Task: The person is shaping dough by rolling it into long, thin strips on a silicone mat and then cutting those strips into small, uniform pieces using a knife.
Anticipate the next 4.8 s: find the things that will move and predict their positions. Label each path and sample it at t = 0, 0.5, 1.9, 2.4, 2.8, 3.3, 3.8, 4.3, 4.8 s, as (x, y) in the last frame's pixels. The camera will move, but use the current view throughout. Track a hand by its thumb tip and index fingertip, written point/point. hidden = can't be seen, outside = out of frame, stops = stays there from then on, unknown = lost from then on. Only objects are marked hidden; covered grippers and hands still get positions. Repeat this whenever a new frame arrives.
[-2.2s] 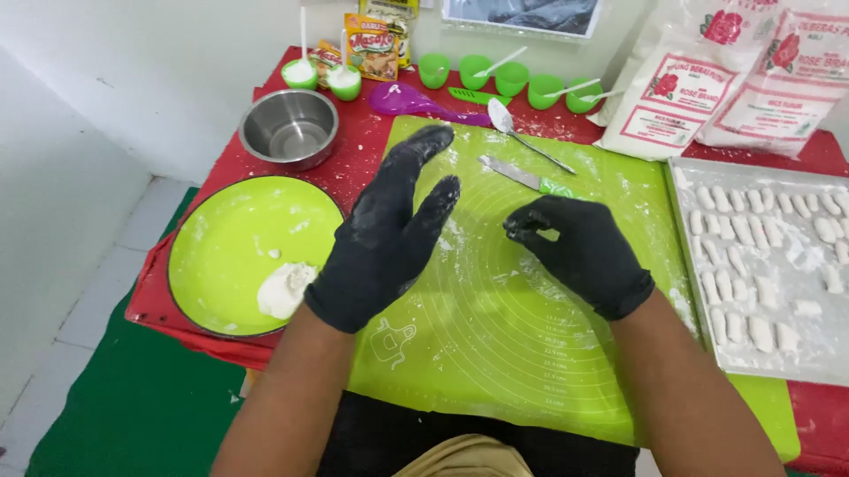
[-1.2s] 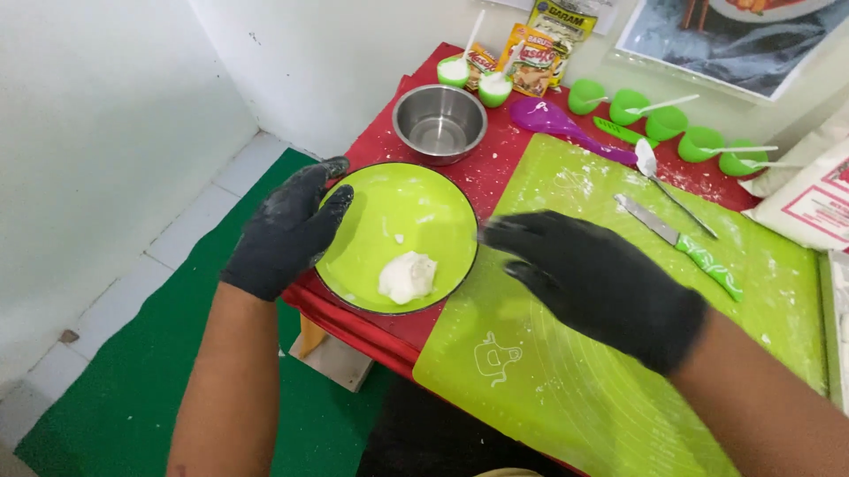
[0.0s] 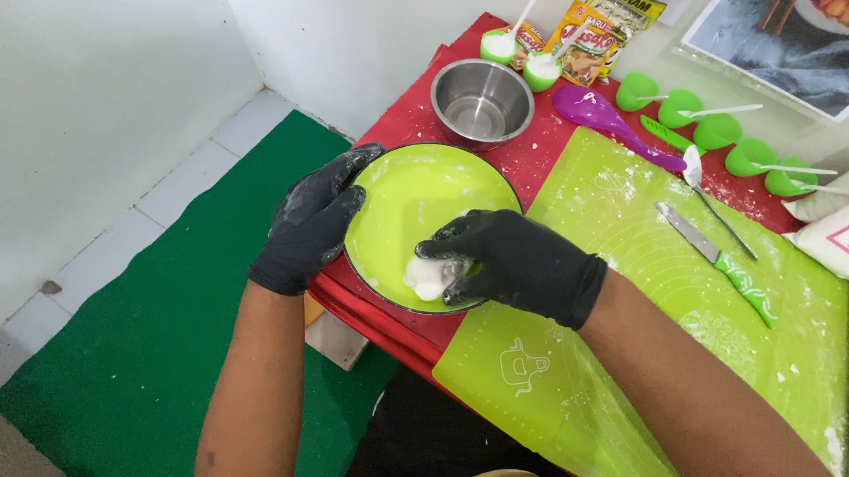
green plate with dark rim: (432, 228) (437, 229) (647, 219) (654, 227) (662, 238) (641, 246) (658, 230) (633, 223) (638, 228)
large lump of white dough: (434, 274) (429, 276) (609, 270) (627, 282) (615, 286) (640, 312) (651, 299) (611, 282) (600, 268)
left hand: (375, 193)/(385, 158) (383, 195)/(388, 161) (583, 188)/(590, 140) (610, 187)/(610, 140) (621, 196)/(628, 141) (587, 196)/(607, 167) (602, 194)/(623, 151) (604, 176)/(603, 130) (611, 187)/(613, 138)
right hand: (442, 291)/(420, 248) (446, 294)/(389, 248) (605, 303)/(658, 210) (620, 290)/(615, 251) (663, 264)/(679, 209) (652, 330)/(625, 295) (680, 279)/(696, 228) (602, 289)/(611, 249) (604, 274)/(601, 242)

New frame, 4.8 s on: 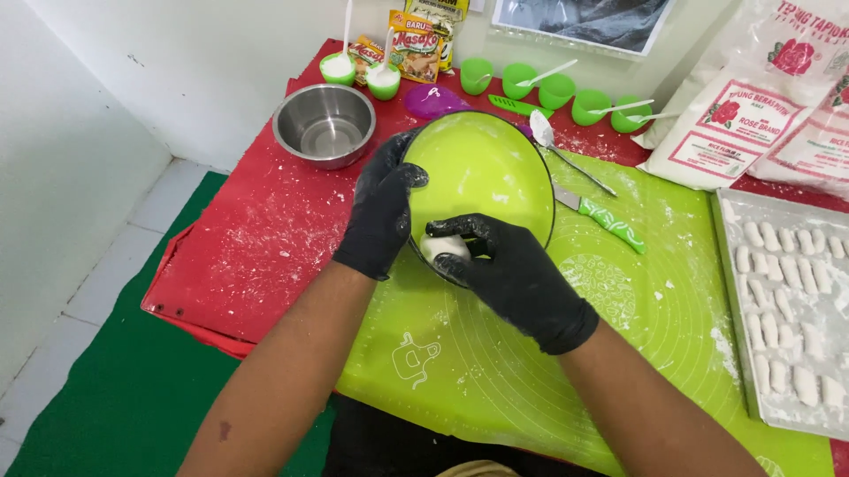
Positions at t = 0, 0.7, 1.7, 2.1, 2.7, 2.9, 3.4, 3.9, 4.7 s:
green plate with dark rim: (478, 201) (514, 240) (513, 249) (513, 250) (516, 246) (507, 237) (511, 243) (516, 251) (507, 238)
large lump of white dough: (446, 249) (541, 226) (492, 267) (531, 244) (526, 239) (499, 233) (510, 229) (566, 236) (489, 240)
left hand: (432, 172)/(427, 128) (459, 202)/(474, 154) (456, 209)/(472, 172) (455, 206)/(475, 169) (458, 206)/(478, 171) (457, 199)/(476, 175) (457, 202)/(470, 168) (471, 208)/(487, 166) (449, 197)/(464, 170)
right hand: (437, 255)/(435, 225) (487, 205)/(487, 195) (474, 277)/(469, 265) (506, 214)/(493, 211) (524, 201)/(507, 203) (477, 248)/(482, 193) (488, 218)/(485, 211) (551, 191)/(531, 197) (476, 265)/(471, 214)

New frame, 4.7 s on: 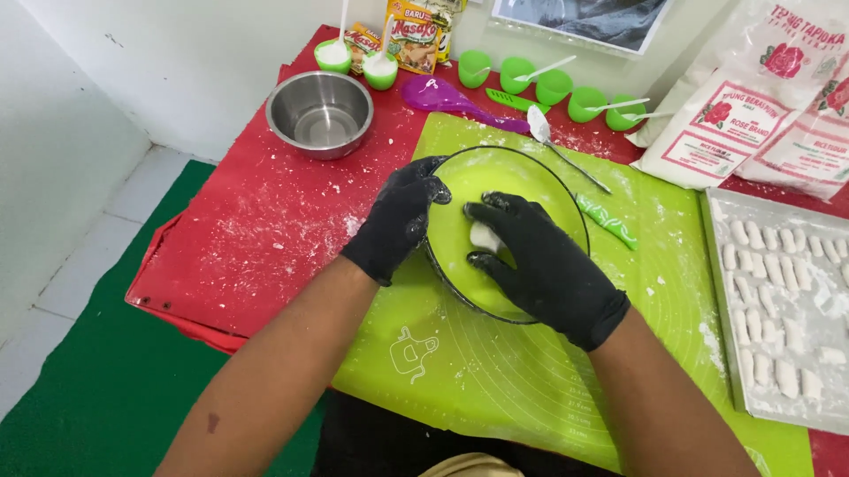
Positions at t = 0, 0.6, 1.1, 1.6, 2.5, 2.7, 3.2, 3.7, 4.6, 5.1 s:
green plate with dark rim: (504, 233) (507, 228) (520, 245) (504, 230) (505, 212) (515, 219) (531, 237) (512, 229) stops
large lump of white dough: (487, 235) (521, 238) (604, 223) (575, 233) (524, 251) (566, 228) (564, 247) (480, 239) (477, 224) (471, 229)
left hand: (446, 190)/(461, 164) (453, 196)/(465, 138) (470, 209)/(488, 149) (463, 194)/(472, 143) (450, 192)/(459, 128) (463, 198)/(472, 134) (480, 173)/(487, 142) (448, 173)/(467, 154) (443, 169)/(457, 152) (450, 168)/(454, 154)
right hand: (474, 260)/(469, 208) (509, 227)/(486, 212) (634, 168)/(603, 183) (510, 239)/(510, 217) (518, 227)/(496, 226) (577, 168)/(542, 193) (572, 169)/(542, 231) (472, 265)/(460, 202) (488, 251)/(487, 209) (487, 248)/(475, 206)

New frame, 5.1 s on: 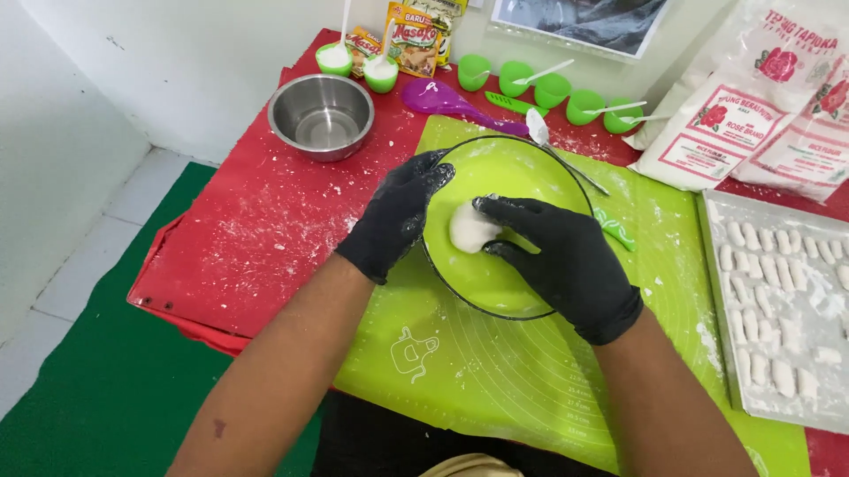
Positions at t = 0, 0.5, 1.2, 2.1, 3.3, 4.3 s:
green plate with dark rim: (507, 227) (508, 232) (508, 234) (510, 237) (488, 208) (267, 225)
large lump of white dough: (472, 227) (468, 231) (469, 232) (466, 234) (454, 214) (246, 242)
left hand: (452, 167)/(455, 154) (455, 164)/(464, 152) (459, 171)/(465, 155) (450, 172)/(458, 160) (444, 150)/(442, 134) (177, 229)/(179, 200)
right hand: (488, 246)/(476, 204) (490, 244)/(481, 217) (495, 247)/(478, 214) (499, 244)/(477, 222) (530, 208)/(517, 190) (569, 189)/(540, 182)

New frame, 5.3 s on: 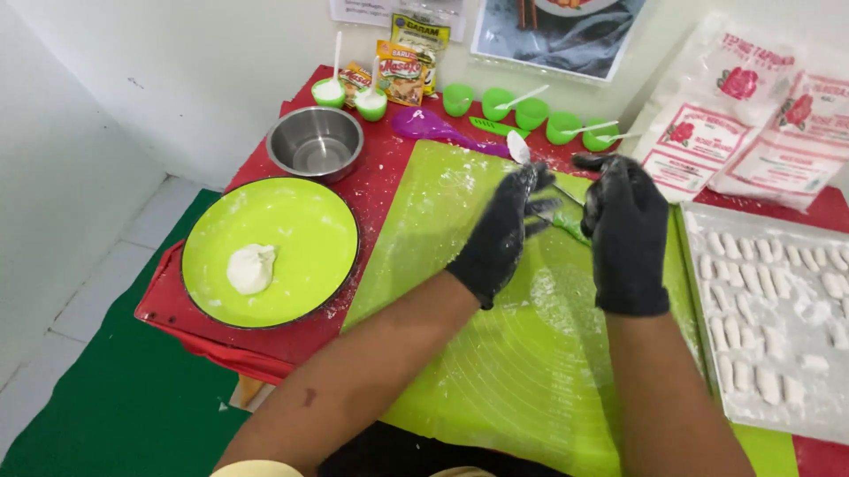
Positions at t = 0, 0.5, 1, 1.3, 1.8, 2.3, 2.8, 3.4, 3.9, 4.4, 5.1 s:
small piece of white dough: (483, 204) (466, 202) (548, 189) (536, 189) (556, 184) (579, 179) hidden hidden hidden (508, 209) (580, 229)
left hand: (527, 172)/(543, 160) (458, 118)/(487, 120) (532, 171)/(542, 190) (531, 199)/(532, 178) (532, 211)/(533, 178) (520, 165)/(562, 172) (464, 141)/(508, 129) (444, 142)/(496, 131) (519, 190)/(544, 184) (458, 143)/(494, 121) (514, 179)/(545, 166)
right hand: (613, 162)/(582, 157) (482, 229)/(477, 183) (536, 189)/(546, 180) (525, 196)/(544, 160) (518, 216)/(520, 188) (577, 177)/(569, 134) (485, 222)/(477, 188) (449, 249)/(458, 188) (506, 235)/(532, 178) (491, 225)/(515, 181) (614, 194)/(597, 167)

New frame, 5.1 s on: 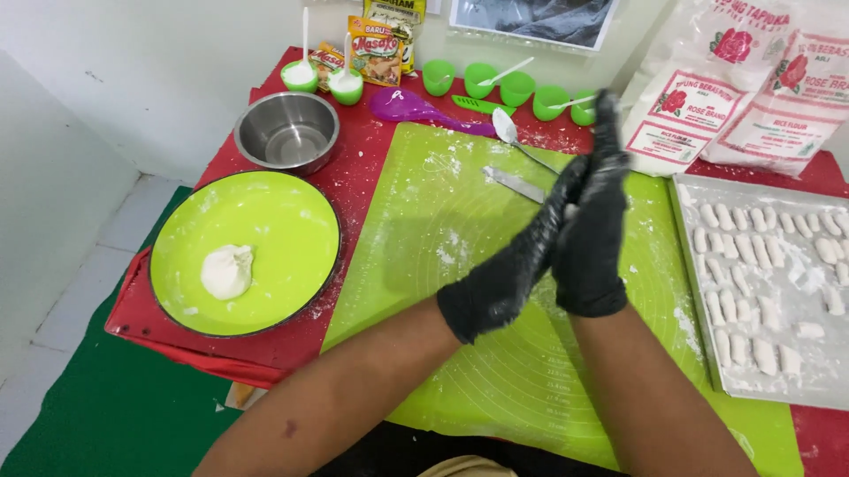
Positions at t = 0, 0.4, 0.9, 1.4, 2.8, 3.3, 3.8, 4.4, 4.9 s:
small piece of white dough: (570, 211) (526, 204) (467, 194) (601, 201) (546, 145) (550, 145) (543, 150) (544, 150) hidden
left hand: (500, 161)/(531, 146) (393, 136)/(418, 99) (431, 133)/(472, 105) (440, 135)/(452, 100) (535, 170)/(527, 136) (532, 151)/(523, 132) (541, 171)/(524, 136) (487, 117)/(518, 114) (492, 160)/(500, 123)
right hand: (604, 172)/(586, 144) (443, 229)/(432, 174) (471, 204)/(459, 166) (683, 153)/(673, 99) (570, 143)/(569, 115) (539, 153)/(557, 115) (548, 156)/(559, 130) (540, 161)/(555, 129) (477, 217)/(478, 127)

